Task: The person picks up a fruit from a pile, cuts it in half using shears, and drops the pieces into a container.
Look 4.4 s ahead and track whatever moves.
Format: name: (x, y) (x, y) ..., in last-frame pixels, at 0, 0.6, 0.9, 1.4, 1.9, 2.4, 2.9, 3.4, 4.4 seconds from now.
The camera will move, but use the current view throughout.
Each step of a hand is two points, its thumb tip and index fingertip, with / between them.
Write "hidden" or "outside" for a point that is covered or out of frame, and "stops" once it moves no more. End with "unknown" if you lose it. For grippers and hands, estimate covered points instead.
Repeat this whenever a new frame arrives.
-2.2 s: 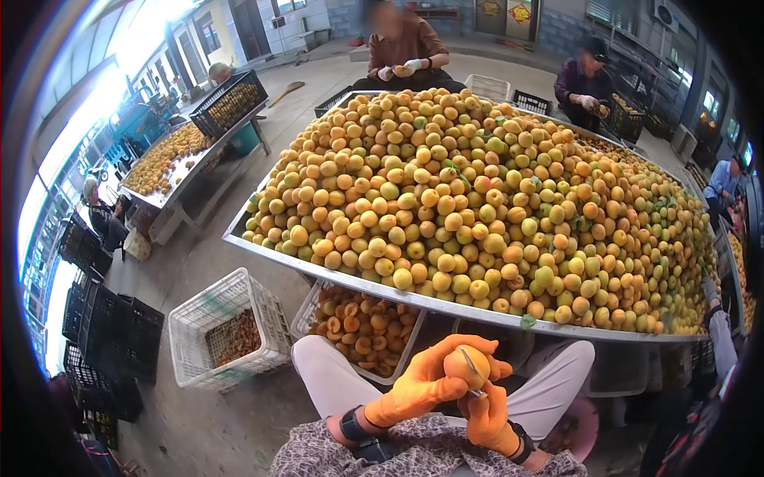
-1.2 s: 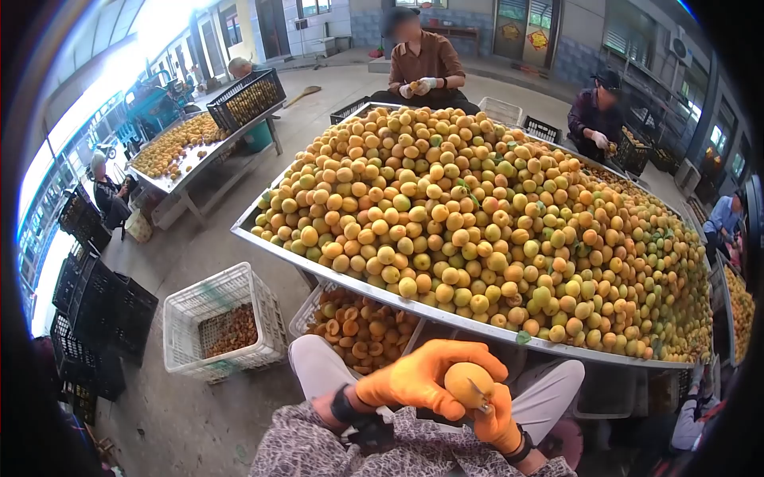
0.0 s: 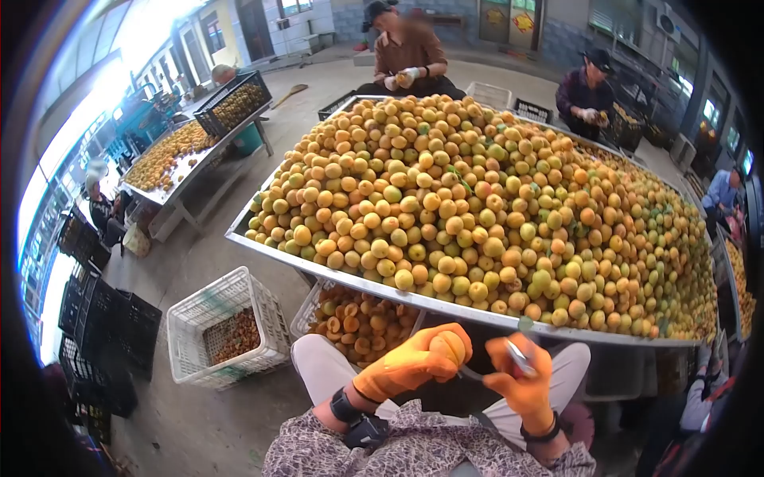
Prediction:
red-handled curved knife: (518, 357) (459, 308) (444, 309) (428, 352) (390, 299) (547, 330) (564, 341) (572, 369) (558, 345)
orange apricot: (448, 349) (443, 350) (426, 349) (425, 366) (389, 320) hidden hidden hidden hidden
yellow apricot with red blush: (482, 190) (482, 190) (482, 190) (482, 190) (482, 190) (482, 190) (482, 190) (489, 182) (493, 204)
left hand: (461, 365)/(468, 354) (373, 317)/(364, 295) (413, 365)/(422, 342) (424, 365)/(421, 353) (426, 367)/(431, 358) (489, 324)/(495, 317) (461, 194)/(466, 187) (485, 189)/(493, 183) (484, 193)/(502, 207)
right hand: (482, 380)/(491, 353) (435, 372)/(435, 333) (417, 370)/(418, 336) (419, 384)/(418, 358) (392, 334)/(400, 297) (526, 344)/(528, 338) (564, 355)/(552, 358) (568, 379)/(559, 382) (554, 360)/(548, 360)

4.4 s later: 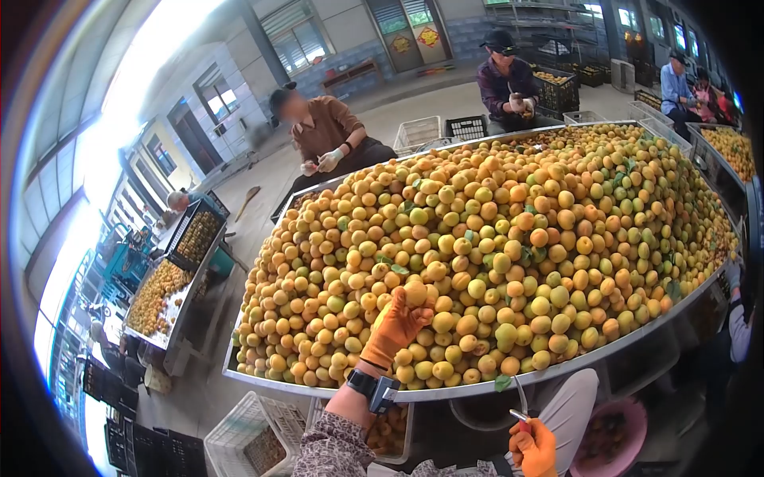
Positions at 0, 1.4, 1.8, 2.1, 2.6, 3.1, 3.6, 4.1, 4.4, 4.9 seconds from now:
red-handled curved knife: (523, 413) (412, 436) (435, 412) (481, 425) (443, 442) (439, 465) (422, 468) outside outside outside
yellow apricot with red blush: (414, 293) (405, 426) (423, 409) (411, 382) (426, 418) (408, 435) (411, 450) outside outside outside
left hand: (396, 291)/(424, 293) (374, 434)/(406, 422) (405, 418)/(423, 407) (392, 390)/(422, 380) (382, 434)/(434, 414) (352, 441)/(413, 435) (348, 470)/(415, 447) outside/(420, 476) outside/(421, 476) outside
right hand: (520, 430)/(516, 429) (413, 453)/(415, 437) (445, 423)/(440, 436) (497, 426)/(497, 453) (449, 462)/(452, 461) outside outside/(426, 468) outside/(426, 475) outside/(418, 472) outside/(416, 476)

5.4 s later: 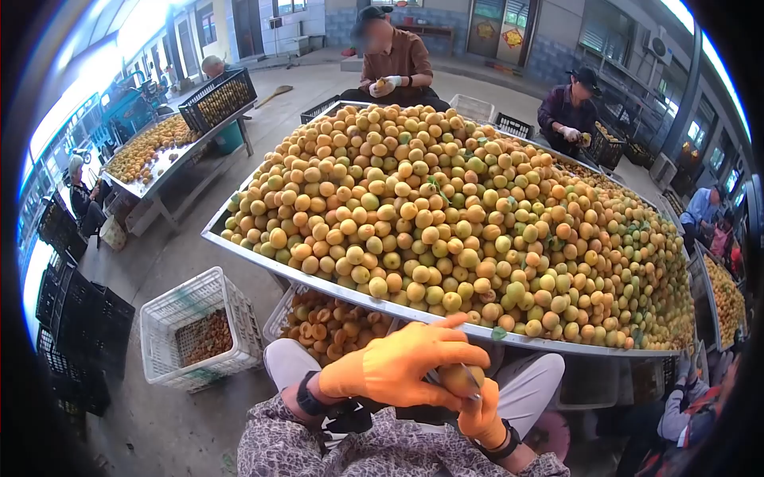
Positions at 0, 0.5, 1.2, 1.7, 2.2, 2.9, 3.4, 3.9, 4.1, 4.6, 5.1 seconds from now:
red-handled curved knife: (475, 391) (484, 393) (524, 358) (442, 361) (486, 313) (441, 324) (450, 338) (535, 342) (480, 342) (456, 335) (507, 347)
yellow apricot with red blush: (462, 378) (469, 380) (418, 319) (440, 366) (447, 346) (413, 361) (433, 372) (506, 358) (458, 361) hidden hidden
left hand: (453, 409)/(492, 356) (466, 408)/(494, 357) (432, 345)/(441, 319) (444, 367)/(453, 338) (413, 327)/(434, 332) (417, 377)/(422, 348) (432, 386)/(430, 371) (465, 333)/(472, 331) (450, 333)/(471, 345) (355, 261)/(353, 237) (405, 241)/(403, 237)
right hand: (464, 389)/(444, 376) (472, 395)/(452, 374) (496, 378)/(494, 376) (435, 381)/(448, 340) (482, 341)/(449, 333) (429, 353)/(415, 347) (442, 363)/(427, 364) (521, 357)/(508, 345) (474, 361)/(476, 340) (452, 352)/(451, 349) (499, 360)/(497, 360)

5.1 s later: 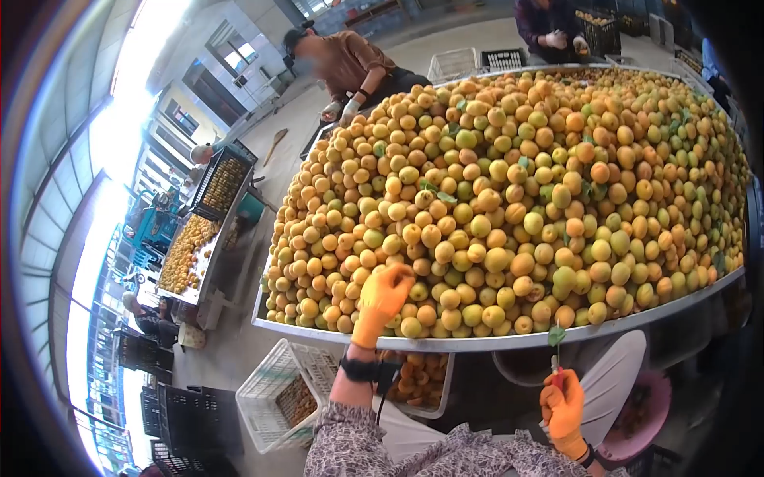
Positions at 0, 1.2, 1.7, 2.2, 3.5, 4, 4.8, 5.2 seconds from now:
red-handled curved knife: (556, 366) (517, 381) (553, 372) (605, 344) (479, 357) (446, 407) (562, 354) (485, 397)
large yellow-orange apricot: hidden hidden hidden hidden (431, 343) (432, 404) (432, 358) (445, 361)
left hand: (411, 279)/(409, 274) (391, 306)/(382, 290) (345, 230)/(338, 213) (380, 159)/(386, 132) (448, 367)/(442, 316) (451, 417)/(438, 383) (450, 373)/(441, 341) (411, 360)/(463, 343)
right hand: (547, 387)/(548, 384) (510, 402)/(510, 397) (544, 392)/(544, 389) (592, 363)/(586, 363) (489, 378)/(477, 385) (451, 423)/(463, 421) (545, 372)/(547, 395) (493, 419)/(493, 424)

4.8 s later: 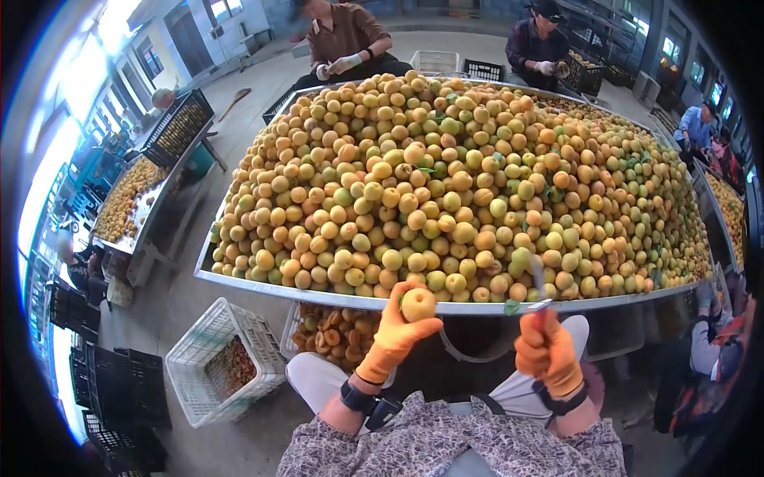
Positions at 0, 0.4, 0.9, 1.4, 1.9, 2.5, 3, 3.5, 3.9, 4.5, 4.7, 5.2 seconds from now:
red-handled curved knife: (540, 302) (477, 337) (470, 344) (482, 365) (493, 387) (493, 385) (501, 381) (489, 372) (492, 353) (482, 325) (497, 328) (517, 290)
large yellow-orange apricot: (418, 305) (439, 302) (452, 320) (458, 349) (462, 377) (464, 380) (471, 382) (455, 368) (407, 316) (476, 338) (486, 334) (469, 329)
left hand: (436, 319)/(426, 289) (410, 298)/(454, 287) (418, 310)/(472, 308) (450, 366)/(473, 319) (469, 418)/(486, 345) (474, 424)/(488, 338) (474, 430)/(491, 343) (462, 403)/(465, 340) (422, 345)/(420, 303) (462, 352)/(468, 318) (478, 346)/(480, 315) (421, 311)/(460, 316)
right hand: (527, 316)/(525, 341) (489, 355)/(482, 367) (477, 361)/(466, 353) (475, 379)/(473, 369) (470, 392)/(472, 382) (481, 391)/(461, 373) (485, 392)/(463, 372) (479, 379)/(483, 370) (489, 368)/(499, 372) (462, 367)/(475, 312) (464, 361)/(481, 313) (525, 321)/(480, 309)

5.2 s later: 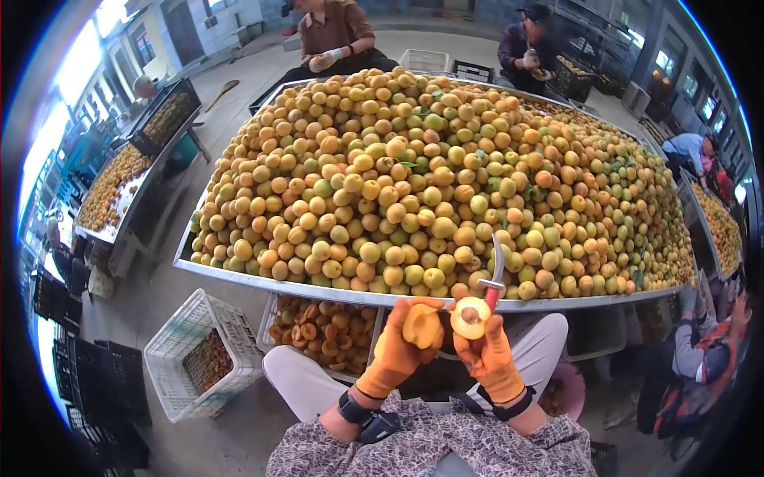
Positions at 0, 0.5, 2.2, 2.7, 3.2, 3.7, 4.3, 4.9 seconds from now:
red-handled curved knife: (495, 283) (389, 301) (410, 318) (439, 310) (487, 309) (504, 270) (465, 323) (430, 334)
large yellow-orange apricot: (446, 322) (368, 349) (328, 315) hidden hidden hidden hidden hidden
yellow-green apricot: hidden hidden hidden hidden hidden (447, 212) (419, 310) (411, 322)
left hand: (397, 302)/(437, 308) (357, 346)/(366, 341) (308, 314)/(322, 309) (301, 226)/(291, 210) (405, 154)/(403, 135) (431, 198)/(449, 194) (425, 319)/(437, 292) (407, 313)/(428, 307)
right hand: (504, 314)/(457, 302) (380, 343)/(373, 333) (409, 344)/(407, 339) (437, 332)/(435, 332) (483, 321)/(481, 324) (513, 291)/(493, 296) (482, 342)/(460, 355) (439, 351)/(435, 352)

